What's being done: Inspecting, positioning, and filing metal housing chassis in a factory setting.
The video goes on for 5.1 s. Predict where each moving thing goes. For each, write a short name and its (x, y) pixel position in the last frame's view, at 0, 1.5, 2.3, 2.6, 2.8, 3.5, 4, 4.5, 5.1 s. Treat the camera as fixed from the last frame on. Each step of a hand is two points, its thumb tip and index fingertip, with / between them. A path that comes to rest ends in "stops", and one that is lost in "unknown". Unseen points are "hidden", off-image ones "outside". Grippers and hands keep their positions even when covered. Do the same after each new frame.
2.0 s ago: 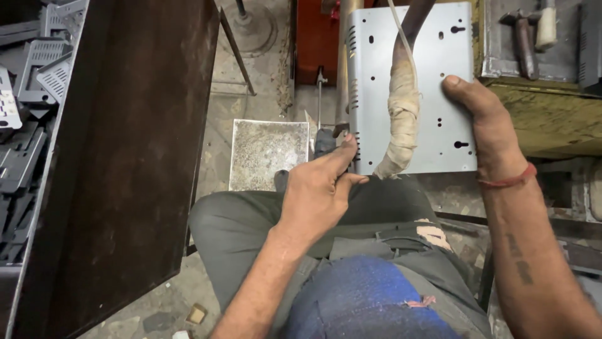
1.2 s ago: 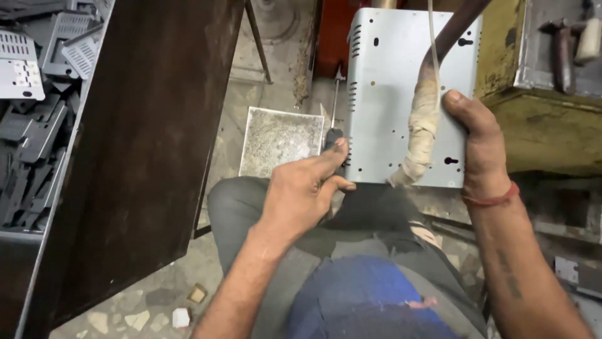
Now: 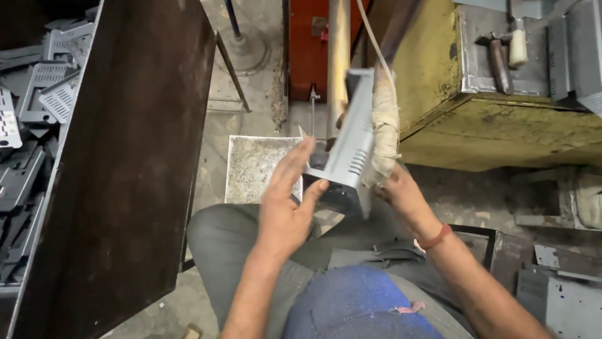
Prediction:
grey metal housing chassis: (352, 146) (406, 157) (404, 160) (360, 231) (339, 250) (304, 173) (307, 135) (297, 138) (302, 131)
left hand: (328, 182)/(317, 145) (349, 203)/(339, 137) (334, 185)/(338, 147) (274, 217)/(277, 196) (273, 269)/(285, 252) (344, 187)/(332, 188) (345, 148)/(330, 141) (341, 156)/(323, 149) (337, 149)/(324, 145)
right hand: (369, 181)/(374, 159) (386, 200)/(367, 159) (395, 199)/(379, 173) (396, 268)/(386, 221) (396, 285)/(387, 212) (362, 230)/(374, 185) (361, 188)/(367, 155) (365, 189)/(364, 163) (370, 170)/(370, 151)

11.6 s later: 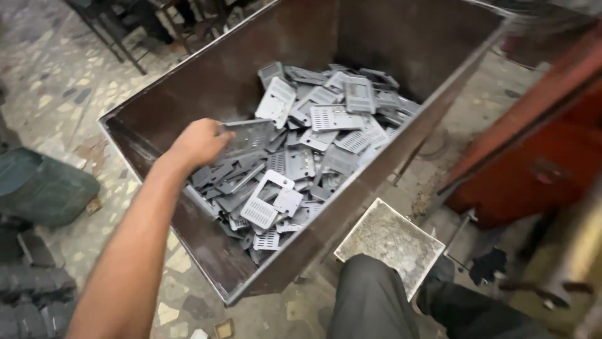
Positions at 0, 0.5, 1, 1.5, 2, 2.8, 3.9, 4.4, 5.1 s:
grey vented metal end panel: (245, 139) outside outside (438, 336) outside outside (539, 307) (533, 329) hidden
left hand: (229, 137)/(226, 141) outside outside (433, 303)/(460, 303) (469, 327)/(462, 314) (489, 329)/(479, 302) outside/(514, 263) outside/(500, 258) outside

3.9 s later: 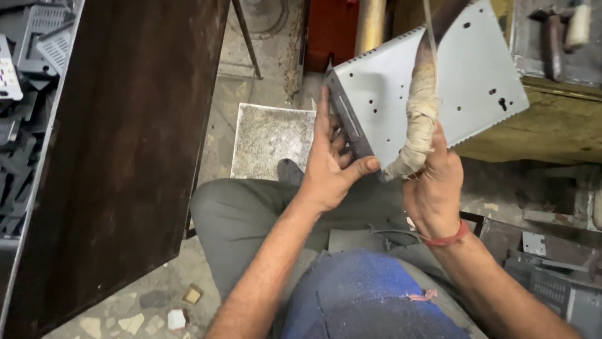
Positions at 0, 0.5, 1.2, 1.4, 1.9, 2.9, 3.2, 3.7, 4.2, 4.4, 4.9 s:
grey metal housing chassis: (428, 87) (431, 94) (434, 83) (425, 84) (415, 86) (377, 94) (379, 113) (378, 162) (452, 147) (451, 141) (439, 143)
grey vented metal end panel: (350, 121) (353, 143) hidden hidden hidden hidden (361, 182) (354, 158) (363, 160) (365, 158) (358, 165)
left hand: (381, 164)/(321, 93) (372, 160)/(310, 96) (370, 172)/(368, 139) (365, 173)/(366, 139) (356, 176)/(359, 148) (311, 182)/(309, 135) (343, 183)/(336, 132) (383, 166)/(360, 106) (378, 190)/(383, 127) (375, 187)/(380, 125) (369, 191)/(370, 128)
right hand: (434, 128)/(418, 126) (446, 124)/(425, 122) (481, 79)/(460, 83) (475, 81)/(457, 82) (464, 87)/(444, 87) (424, 116)/(411, 116) (401, 155)/(407, 118) (384, 191)/(390, 140) (419, 196)/(401, 145) (420, 191)/(398, 141) (419, 189)/(391, 145)

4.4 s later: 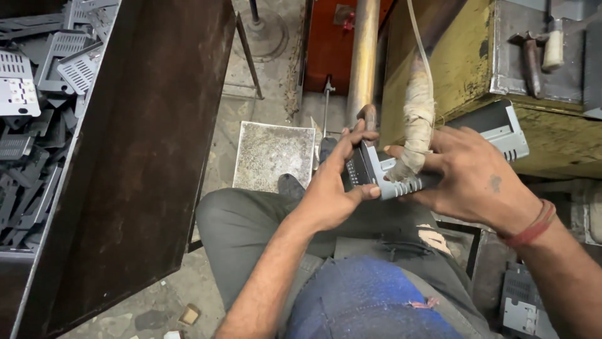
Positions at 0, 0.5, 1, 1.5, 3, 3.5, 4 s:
grey metal housing chassis: (440, 153) (429, 154) (428, 149) (388, 218) (330, 119) (318, 129) (316, 127)
grey vented metal end panel: (361, 169) (355, 175) (360, 175) (358, 227) hidden hidden hidden
left hand: (371, 196)/(374, 138) (365, 200)/(365, 141) (356, 172)/(352, 135) (292, 194)/(298, 159) (365, 131)/(344, 128) (357, 142)/(341, 133) (359, 131)/(339, 136)
right hand: (413, 200)/(391, 153) (413, 198)/(385, 156) (406, 198)/(379, 156) (417, 260)/(406, 215) (386, 180)/(392, 146) (397, 175)/(390, 147) (399, 164)/(396, 139)

